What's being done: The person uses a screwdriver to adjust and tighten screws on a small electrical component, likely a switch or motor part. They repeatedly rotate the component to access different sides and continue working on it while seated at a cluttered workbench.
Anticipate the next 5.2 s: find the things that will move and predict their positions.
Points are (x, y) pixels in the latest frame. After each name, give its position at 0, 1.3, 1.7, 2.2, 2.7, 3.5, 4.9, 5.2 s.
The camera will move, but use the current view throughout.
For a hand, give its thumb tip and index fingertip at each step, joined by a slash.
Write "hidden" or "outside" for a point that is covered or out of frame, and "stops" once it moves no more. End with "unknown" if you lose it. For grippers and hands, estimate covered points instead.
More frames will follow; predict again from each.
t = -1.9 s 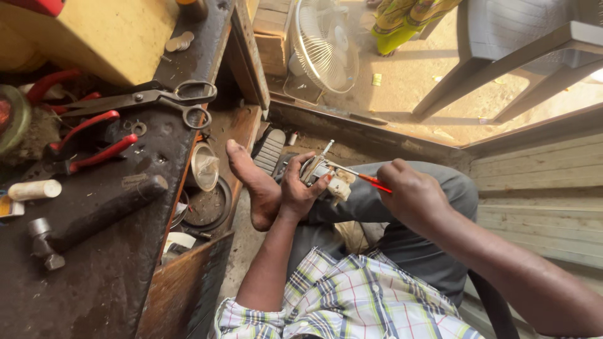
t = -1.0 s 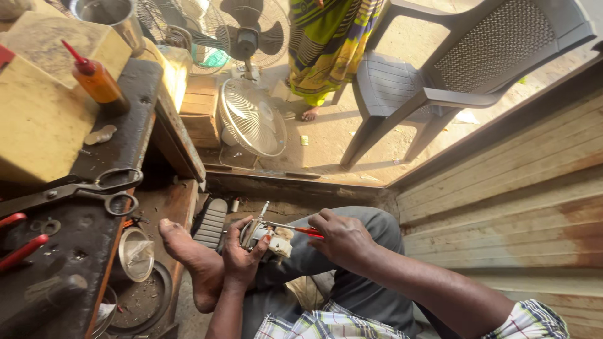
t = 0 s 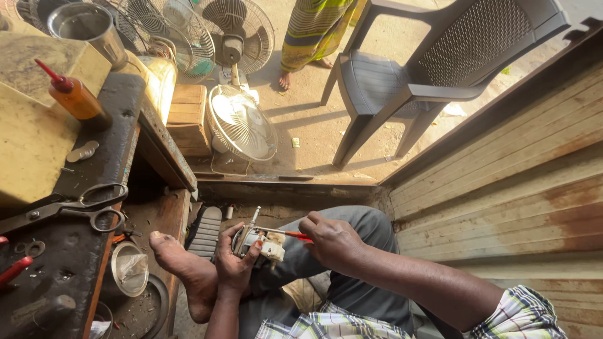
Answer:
left hand: (260, 242)/(241, 225) (261, 246)/(242, 227) (261, 246)/(243, 227) (261, 246)/(243, 226) (260, 246)/(242, 226) (259, 245)/(241, 226) (262, 247)/(247, 226) (306, 248)/(286, 223)
right hand: (306, 245)/(308, 233) (307, 246)/(307, 233) (307, 245)/(309, 235) (301, 241)/(309, 237) (313, 248)/(303, 232) (305, 248)/(306, 233) (319, 258)/(309, 244) (366, 274)/(364, 257)

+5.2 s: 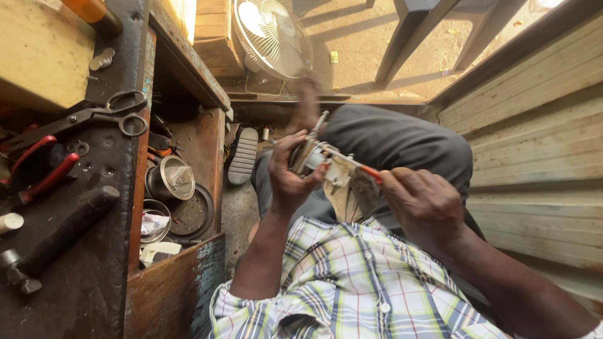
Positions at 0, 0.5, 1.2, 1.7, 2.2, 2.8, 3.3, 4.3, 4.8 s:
left hand: (323, 165)/(302, 139) (438, 160)/(432, 123) (571, 117)/(590, 72) (513, 103)/(531, 64) (534, 92)/(558, 55) (504, 88)/(509, 46) (477, 143)/(477, 92) (452, 256)/(436, 222) (399, 260)/(371, 231)
right hand: (384, 191)/(383, 174) (501, 199)/(511, 190) (565, 173)/(595, 163) (527, 145)/(549, 138) (521, 144)/(544, 136) (515, 141)/(534, 131) (512, 182)/(532, 169) (506, 273)/(511, 256) (463, 269)/(465, 251)

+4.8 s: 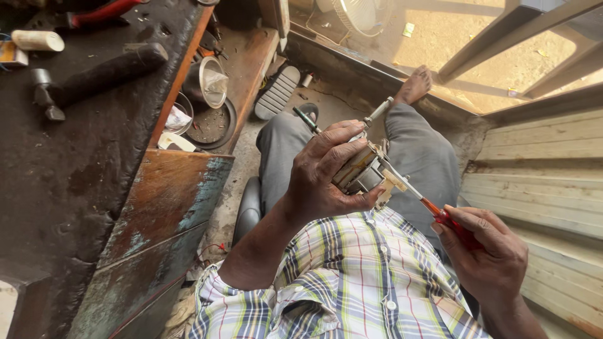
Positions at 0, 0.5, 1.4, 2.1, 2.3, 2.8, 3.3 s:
right hand: (437, 226)/(447, 208) (437, 216)/(439, 202) (425, 224)/(434, 207) (429, 221)/(420, 211) (435, 219)/(418, 215) (448, 218)/(463, 204) (437, 218)/(435, 204)

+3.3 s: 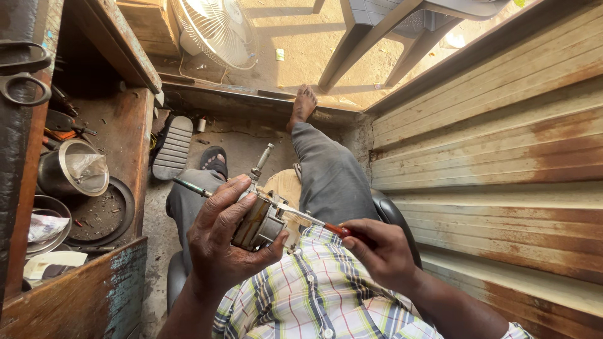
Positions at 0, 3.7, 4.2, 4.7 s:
right hand: (346, 242)/(341, 227) outside outside outside

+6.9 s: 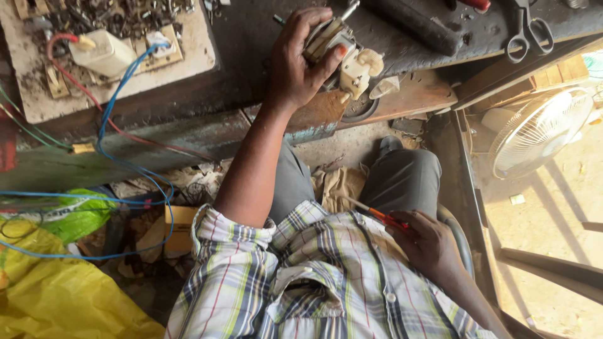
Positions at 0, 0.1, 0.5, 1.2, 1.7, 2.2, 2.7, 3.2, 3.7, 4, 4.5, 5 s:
left hand: (342, 47)/(328, 12) (344, 47)/(329, 13) (344, 49)/(330, 13) (356, 53)/(340, 16) (356, 58)/(344, 20) (371, 72)/(352, 19) (369, 68)/(351, 26) (369, 73)/(350, 28) (373, 81)/(352, 29) (373, 81)/(351, 32) (369, 73)/(347, 29) (366, 67)/(346, 21)
right hand: (391, 229)/(394, 215) (391, 227)/(394, 213) (397, 214)/(397, 203) (376, 181)/(374, 181) (376, 186)/(374, 186) (449, 188)/(459, 173) (438, 146)/(445, 128) (442, 144)/(450, 126) (437, 167)/(445, 155) (436, 197)/(441, 186) (429, 205)/(431, 194) (422, 205)/(424, 193)

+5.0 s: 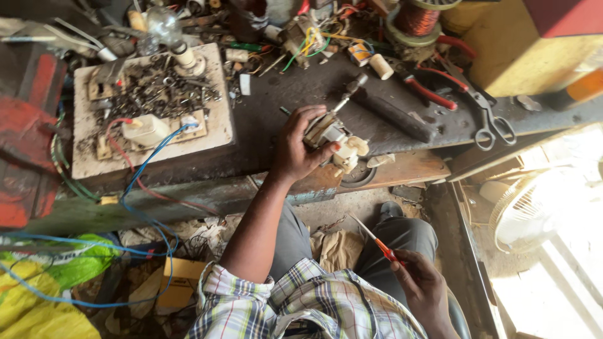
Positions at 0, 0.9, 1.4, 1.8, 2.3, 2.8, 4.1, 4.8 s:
left hand: (339, 145)/(323, 108) (340, 147)/(324, 110) (348, 152)/(333, 108) (349, 153)/(334, 110) (347, 151)/(332, 107) (347, 149)/(331, 108) (346, 144)/(329, 105) (346, 143)/(327, 104)
right hand: (395, 266)/(397, 254) (402, 133)/(411, 111) (434, 114)/(436, 110) (418, 124)/(426, 118) (414, 121)/(425, 120) (414, 120)/(424, 118) (431, 77)/(438, 63) (423, 74)/(429, 62)

